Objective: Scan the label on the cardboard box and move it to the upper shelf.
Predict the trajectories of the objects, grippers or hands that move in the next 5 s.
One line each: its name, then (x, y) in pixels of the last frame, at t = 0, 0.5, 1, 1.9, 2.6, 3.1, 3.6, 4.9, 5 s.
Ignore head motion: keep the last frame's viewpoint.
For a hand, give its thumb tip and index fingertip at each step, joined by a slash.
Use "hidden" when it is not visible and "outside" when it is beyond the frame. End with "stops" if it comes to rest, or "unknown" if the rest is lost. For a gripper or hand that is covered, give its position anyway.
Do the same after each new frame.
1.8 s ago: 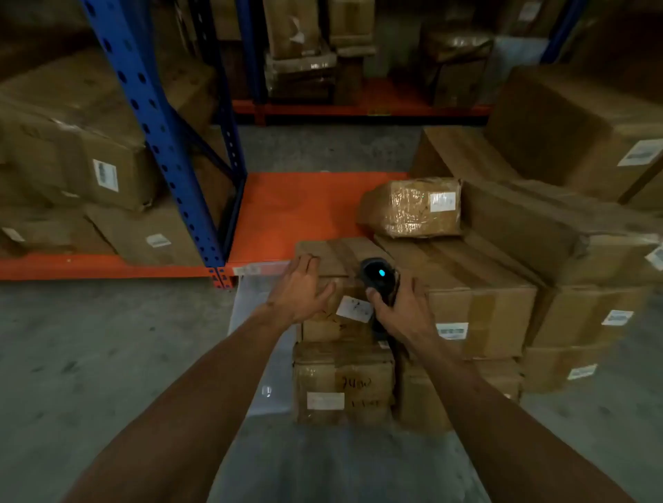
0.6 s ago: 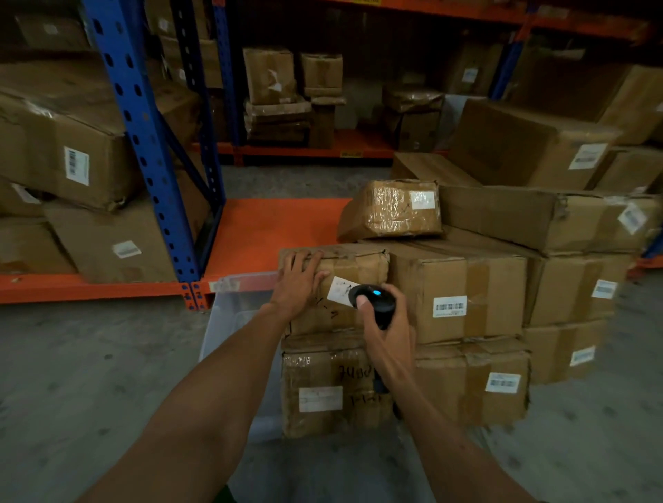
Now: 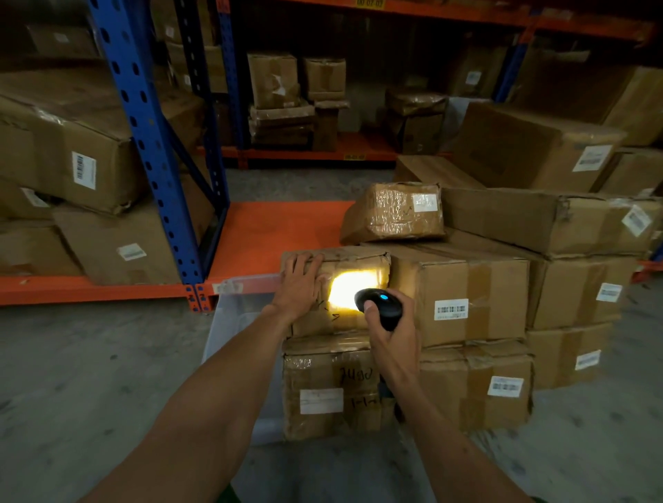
black handheld barcode scanner: (380, 309) (367, 324) (360, 340) (365, 356) (364, 369) stops
cardboard box with tilted white label: (336, 292) (336, 292) (336, 292) (336, 292) (335, 291) (334, 293) (329, 276) hidden hidden
left hand: (323, 273)/(318, 255) (325, 273)/(317, 254) (326, 273)/(318, 254) (326, 273)/(318, 255) (322, 271)/(288, 247) (318, 250)/(298, 247) (298, 246)/(289, 239) unknown
right hand: (369, 304)/(385, 287) (348, 324)/(371, 303) (341, 341)/(372, 318) (336, 366)/(378, 336) (353, 258)/(389, 247) (350, 248)/(372, 242) (352, 241)/(375, 224) unknown

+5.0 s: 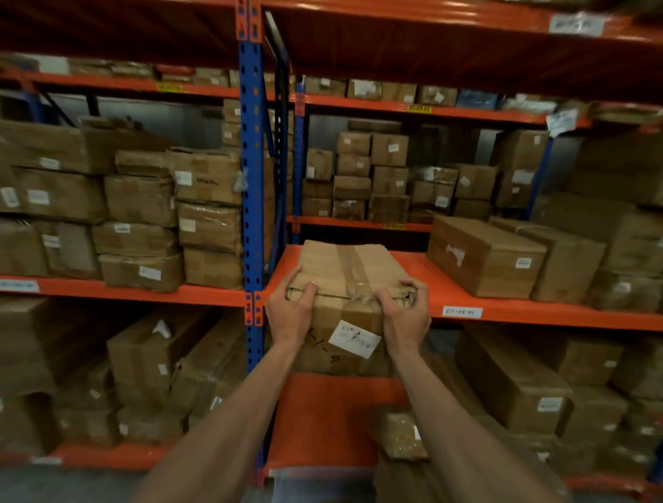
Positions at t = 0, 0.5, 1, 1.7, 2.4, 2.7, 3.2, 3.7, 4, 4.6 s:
cardboard box with tilted white label: (347, 309) (331, 289) (315, 273) (304, 263) (300, 260) (298, 260) (298, 257) (297, 261) (297, 261) hidden
left hand: (314, 282)/(304, 266) (306, 262)/(298, 251) (298, 259)/(290, 251) (295, 261)/(286, 249) (291, 259)/(283, 244) (288, 259)/(282, 244) (290, 267)/(283, 252) (316, 349)/(306, 339) (338, 417)/(323, 400) outside
right hand: (381, 289)/(399, 282) (356, 268)/(370, 262) (328, 261)/(342, 256) (312, 256)/(320, 247) (305, 259)/(311, 244) (301, 258)/(308, 244) (306, 266)/(316, 252) (338, 348)/(351, 339) (362, 415)/(371, 402) outside

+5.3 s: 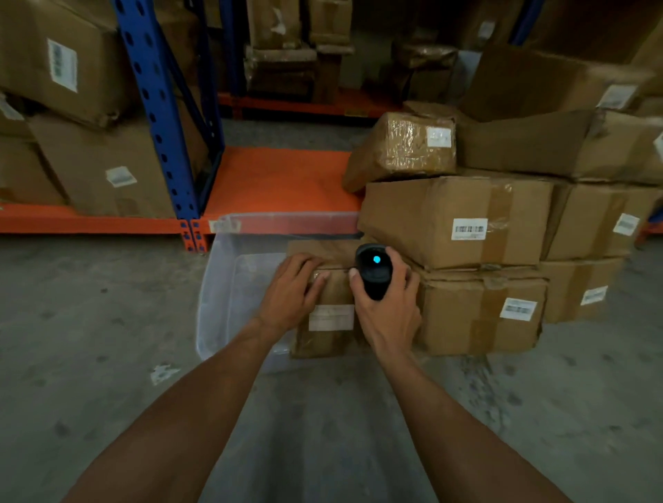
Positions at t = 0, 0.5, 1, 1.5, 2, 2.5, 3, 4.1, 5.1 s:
black handheld barcode scanner: (374, 274) (382, 287) (364, 338) (359, 341) (360, 344) (375, 319) (435, 234) (466, 172) (459, 175)
cardboard box marked 7480: (335, 301) (339, 297) (349, 294) (350, 294) (350, 294) (347, 294) (348, 294) (342, 288) (343, 286)
left hand: (324, 274)/(320, 264) (328, 278)/(320, 263) (330, 290)/(331, 259) (330, 291)/(332, 261) (331, 291)/(332, 260) (334, 287)/(332, 261) (335, 275)/(334, 254) (333, 256)/(331, 234) (333, 254)/(330, 235)
right hand: (353, 273)/(386, 251) (367, 286)/(391, 265) (346, 343)/(374, 320) (340, 348)/(366, 327) (343, 353)/(370, 326) (356, 325)/(382, 303) (418, 231)/(447, 214) (454, 171)/(494, 155) (421, 188)/(477, 163)

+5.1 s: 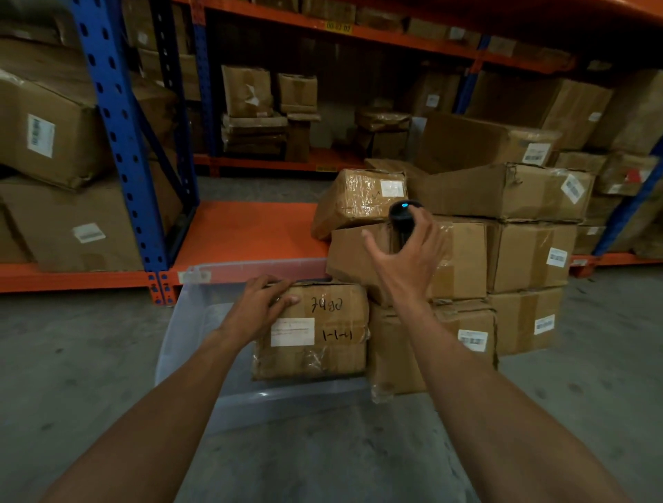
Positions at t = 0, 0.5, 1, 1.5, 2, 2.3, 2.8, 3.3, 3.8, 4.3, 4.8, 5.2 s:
cardboard box marked 7480: (313, 330) (299, 321) (286, 331) (285, 311) (271, 82) outside outside outside outside outside outside outside
left hand: (293, 296)/(291, 278) (275, 285)/(269, 262) (259, 279)/(242, 271) (257, 277)/(235, 265) outside outside unknown
right hand: (365, 232)/(411, 209) (322, 287)/(357, 270) (308, 286)/(323, 282) (314, 285)/(326, 272) outside/(341, 1) outside unknown

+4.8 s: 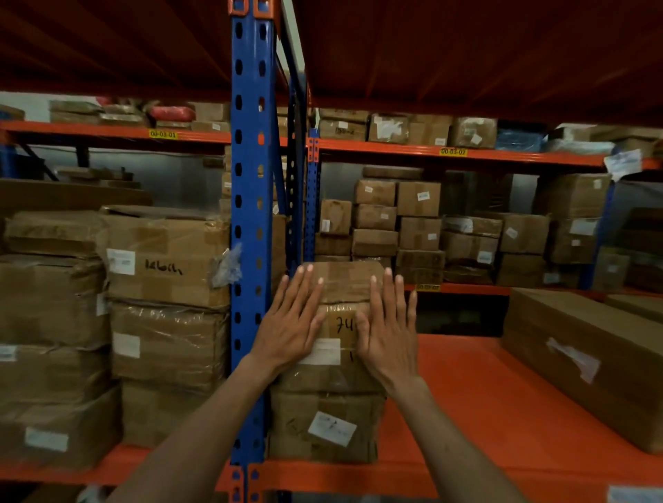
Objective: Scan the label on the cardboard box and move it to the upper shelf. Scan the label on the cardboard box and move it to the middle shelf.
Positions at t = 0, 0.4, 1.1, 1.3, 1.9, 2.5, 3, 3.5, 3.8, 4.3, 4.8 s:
left hand: (321, 309)/(316, 274) (317, 308)/(311, 280) (327, 334)/(312, 295) (343, 377)/(329, 339) outside outside outside outside outside outside outside
right hand: (363, 309)/(378, 276) (347, 325)/(363, 291) (352, 344)/(365, 306) (387, 386)/(399, 346) outside outside outside outside outside outside outside

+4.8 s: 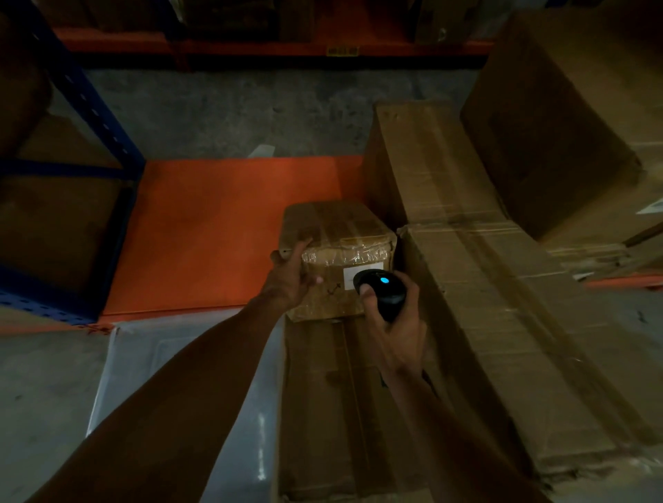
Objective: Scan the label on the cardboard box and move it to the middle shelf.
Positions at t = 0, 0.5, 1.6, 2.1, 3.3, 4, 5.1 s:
black handheld barcode scanner: (382, 295) (385, 298) (388, 331) (381, 351) (392, 376) stops
small box wrapped in shiny tape: (338, 259) (337, 259) (338, 259) (338, 261) (338, 260) (326, 248) hidden
left hand: (319, 278)/(310, 237) (320, 278)/(309, 238) (319, 279)/(308, 240) (320, 277)/(308, 240) (313, 230)/(287, 231) (284, 230)/(276, 212) unknown
right hand: (365, 288)/(393, 270) (366, 293)/(395, 277) (369, 329)/(397, 315) (358, 347)/(394, 353) (361, 226)/(379, 231) (359, 226)/(373, 215) unknown

